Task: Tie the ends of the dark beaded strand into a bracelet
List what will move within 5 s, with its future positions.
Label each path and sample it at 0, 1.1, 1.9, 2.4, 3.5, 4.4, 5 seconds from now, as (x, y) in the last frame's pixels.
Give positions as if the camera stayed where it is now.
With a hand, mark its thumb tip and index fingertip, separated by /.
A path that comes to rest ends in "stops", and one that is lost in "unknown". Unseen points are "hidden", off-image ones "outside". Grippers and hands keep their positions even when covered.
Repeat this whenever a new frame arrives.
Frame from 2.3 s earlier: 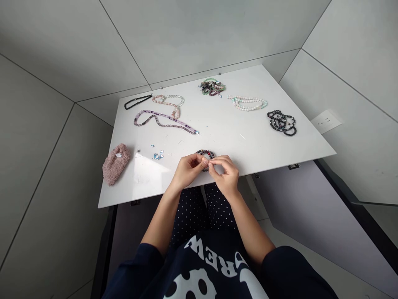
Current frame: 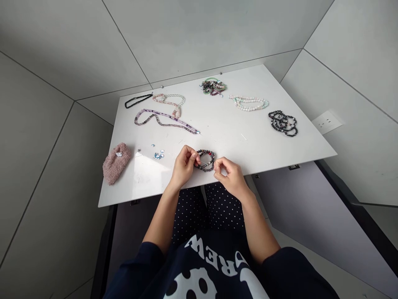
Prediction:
left hand: (198, 151)/(196, 157) (209, 160)/(208, 160) (206, 162)/(211, 159) (209, 160)/(209, 157) (214, 161)/(215, 159) (212, 161)/(213, 159) (208, 162)/(209, 163)
right hand: (217, 171)/(218, 172) (211, 162)/(209, 158) (209, 162)/(208, 162) (212, 160)/(211, 161) (215, 157)/(214, 156) (214, 161)/(212, 159) (212, 165)/(218, 161)

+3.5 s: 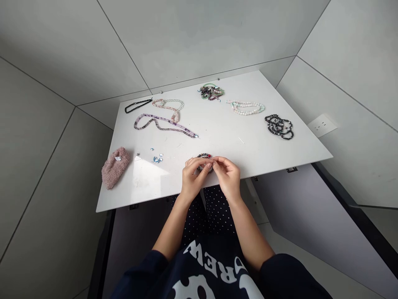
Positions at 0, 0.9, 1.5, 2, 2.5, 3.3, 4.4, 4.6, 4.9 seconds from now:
left hand: (211, 165)/(212, 163) (210, 165)/(211, 163) (206, 166)/(207, 166) (207, 169)/(209, 170) (207, 168)/(208, 169) (208, 164)/(208, 167) (196, 158)/(196, 162) (198, 159)/(198, 163) (199, 160)/(199, 164)
right hand: (213, 161)/(211, 159) (212, 165)/(209, 163) (209, 169)/(215, 165) (210, 171)/(214, 170) (210, 168)/(215, 167) (211, 169)/(208, 166) (218, 168)/(215, 168) stops

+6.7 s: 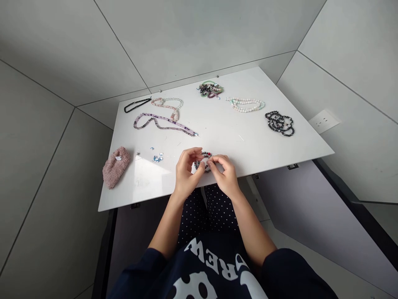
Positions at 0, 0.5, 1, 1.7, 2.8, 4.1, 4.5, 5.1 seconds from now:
left hand: (204, 162)/(202, 151) (208, 159)/(207, 157) (202, 152)/(202, 152) (208, 157)/(208, 155) (208, 157)/(207, 152) (205, 161)/(206, 165) (204, 161)/(204, 163) (198, 160)/(198, 161)
right hand: (209, 162)/(207, 164) (210, 159)/(208, 160) (210, 152)/(210, 152) (210, 155)/(209, 153) (209, 157)/(207, 155) (208, 162)/(215, 161) (205, 163)/(205, 163) (214, 158)/(212, 159)

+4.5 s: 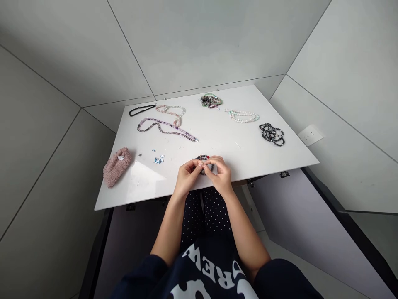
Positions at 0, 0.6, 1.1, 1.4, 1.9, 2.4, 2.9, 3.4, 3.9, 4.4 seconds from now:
left hand: (203, 163)/(203, 166) (199, 162)/(198, 163) (192, 162)/(191, 166) (190, 161)/(190, 166) (197, 164)/(197, 166) (206, 168)/(203, 164) (203, 167)/(202, 166) (200, 166)/(199, 165) stops
right hand: (205, 166)/(205, 165) (213, 160)/(211, 162) (208, 163)/(207, 166) (210, 162)/(207, 165) (208, 163)/(206, 164) (207, 164)/(206, 164) (205, 163)/(201, 161) (199, 167)/(197, 165) (204, 164)/(202, 163) (206, 164)/(206, 163)

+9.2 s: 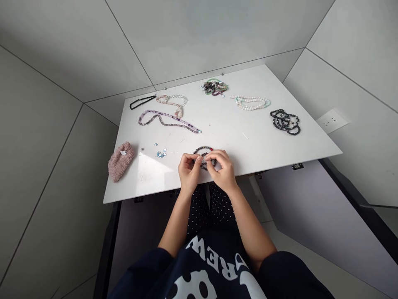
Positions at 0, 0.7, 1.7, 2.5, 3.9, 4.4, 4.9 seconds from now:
left hand: (201, 157)/(198, 158) (202, 158)/(199, 159) (199, 158)/(193, 158) (199, 160)/(193, 166) (201, 159)/(194, 166) (199, 158)/(190, 165) (198, 158)/(196, 157)
right hand: (209, 160)/(205, 162) (205, 161)/(204, 161) (210, 162)/(212, 167) (211, 162)/(212, 166) (207, 163)/(206, 164) (204, 164)/(204, 157) (205, 162)/(206, 154)

